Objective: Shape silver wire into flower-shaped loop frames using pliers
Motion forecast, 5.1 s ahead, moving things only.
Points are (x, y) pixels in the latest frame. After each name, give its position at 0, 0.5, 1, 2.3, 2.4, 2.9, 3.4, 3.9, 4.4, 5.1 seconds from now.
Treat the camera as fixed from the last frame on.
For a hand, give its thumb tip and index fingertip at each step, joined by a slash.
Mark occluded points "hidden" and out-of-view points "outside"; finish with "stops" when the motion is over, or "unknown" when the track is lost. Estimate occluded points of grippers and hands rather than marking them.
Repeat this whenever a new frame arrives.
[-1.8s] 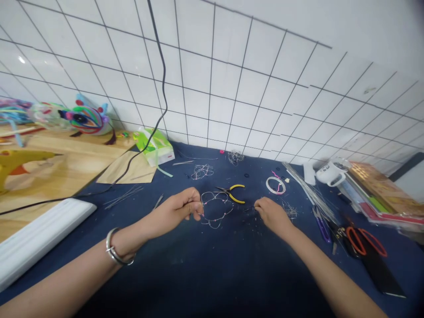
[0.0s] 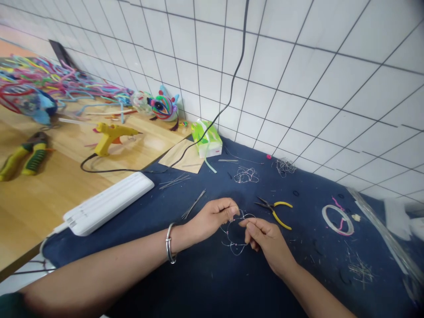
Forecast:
silver wire flower frame: (238, 232) (240, 225) (242, 223) (245, 233) (244, 234) (240, 235) (238, 237) (241, 234) (239, 236) (240, 230)
left hand: (238, 208)/(238, 217) (234, 201)/(238, 213) (234, 202)/(237, 212) (239, 241)/(242, 246) (237, 242)/(241, 247) (232, 246)/(233, 250) (239, 222)/(241, 219) (238, 226)/(241, 226) (237, 225)/(244, 223) (238, 218)/(237, 222)
right hand: (249, 224)/(240, 223) (254, 219)/(246, 218) (256, 217)/(248, 215) (254, 224)/(253, 210) (253, 225)/(253, 208) (253, 221)/(246, 217) (254, 221)/(247, 218) (252, 229)/(247, 223) (250, 228)/(245, 228) (257, 222)/(250, 218)

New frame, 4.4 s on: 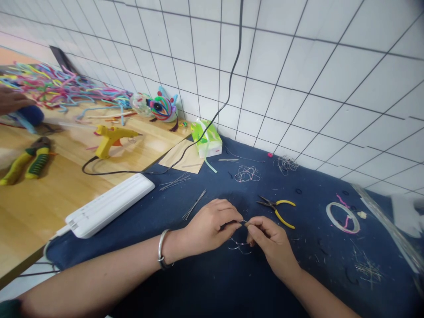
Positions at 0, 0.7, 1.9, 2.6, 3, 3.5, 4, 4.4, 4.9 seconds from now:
silver wire flower frame: (240, 236) (241, 230) (239, 224) (232, 220) (232, 221) (242, 229) (241, 233) (240, 236) (237, 235)
yellow-handled needle-nose pliers: (275, 208) (275, 208) (260, 233) (261, 223) (263, 226) (257, 238) (257, 244) stops
left hand: (238, 225)/(245, 223) (239, 218)/(239, 222) (235, 212)/(238, 217) (230, 211)/(235, 213) (230, 211)/(237, 214) (233, 214)/(239, 222) (232, 222)/(240, 227) (232, 222)/(240, 229) (229, 223)/(237, 231)
right hand: (251, 227)/(246, 228) (259, 222)/(252, 218) (263, 227)/(254, 242) (264, 229)/(264, 216) (262, 232)/(261, 220) (259, 231)/(252, 249) (258, 236)/(253, 257) (256, 237)/(255, 258) (255, 240)/(254, 260)

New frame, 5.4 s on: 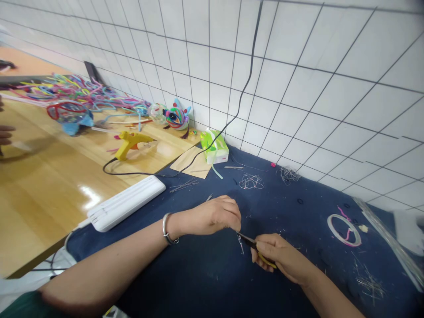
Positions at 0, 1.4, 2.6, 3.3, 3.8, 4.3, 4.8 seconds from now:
silver wire flower frame: (240, 238) (232, 230) (234, 234) (236, 230) (236, 230) stops
yellow-handled needle-nose pliers: (257, 246) (260, 230) stops
left hand: (232, 225)/(240, 235) (228, 218)/(232, 223) (230, 217)/(233, 223) (232, 217)/(233, 221) (232, 217)/(234, 222) stops
right hand: (257, 243)/(254, 262) (261, 235)/(262, 224) (260, 235)/(261, 227) (261, 232)/(262, 221) (261, 233)/(263, 224) stops

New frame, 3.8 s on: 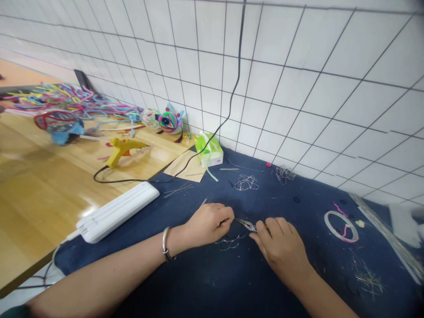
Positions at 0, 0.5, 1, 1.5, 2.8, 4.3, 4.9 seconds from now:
silver wire flower frame: (231, 233) (232, 235) (233, 236) (228, 232) (229, 236) (236, 231) (220, 252)
yellow-handled needle-nose pliers: (257, 231) (257, 231) (258, 231) (259, 232) (259, 236) (271, 217) (271, 217)
left hand: (226, 220)/(229, 225) (227, 221)/(227, 226) (229, 223)/(227, 228) (229, 218)/(235, 222) (233, 221)/(235, 227) (236, 217)/(235, 220) (222, 233)/(226, 237)
right hand: (257, 234)/(259, 225) (257, 234)/(259, 227) (257, 234)/(259, 228) (256, 236)/(257, 233) (255, 238)/(259, 248) (251, 227)/(245, 227) (236, 240)/(232, 250)

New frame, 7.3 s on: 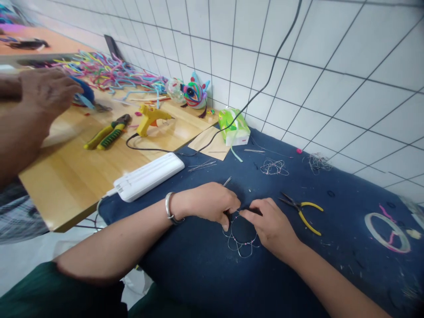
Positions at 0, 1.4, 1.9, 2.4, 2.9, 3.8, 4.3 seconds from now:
left hand: (232, 232)/(228, 217) (233, 233)/(241, 215) (234, 224)/(242, 214) (249, 219)/(249, 216) (248, 219)/(255, 218) (248, 218)/(254, 220) (248, 219)/(251, 218)
right hand: (255, 217)/(241, 212) (259, 244)/(248, 213) (269, 235)/(252, 212) (267, 231)/(258, 217) (264, 229)/(259, 218) (261, 225)/(258, 217) (259, 220)/(261, 215)

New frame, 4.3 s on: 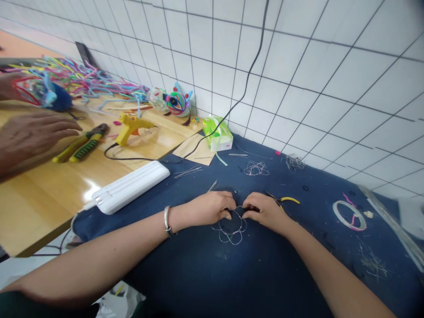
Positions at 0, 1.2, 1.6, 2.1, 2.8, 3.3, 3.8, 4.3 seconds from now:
left hand: (233, 216)/(236, 215) (233, 213)/(237, 215) (232, 213)/(235, 214) (229, 209)/(229, 210) (227, 208)/(228, 209) (225, 228)/(228, 230) (222, 224)/(220, 232) (217, 223)/(215, 226)
right hand: (244, 216)/(245, 212) (242, 212)/(241, 214) (244, 217)/(247, 218) (241, 229)/(245, 223) (249, 217)/(244, 216) (243, 225)/(242, 227) (246, 225)/(245, 224) (245, 223)/(248, 225)

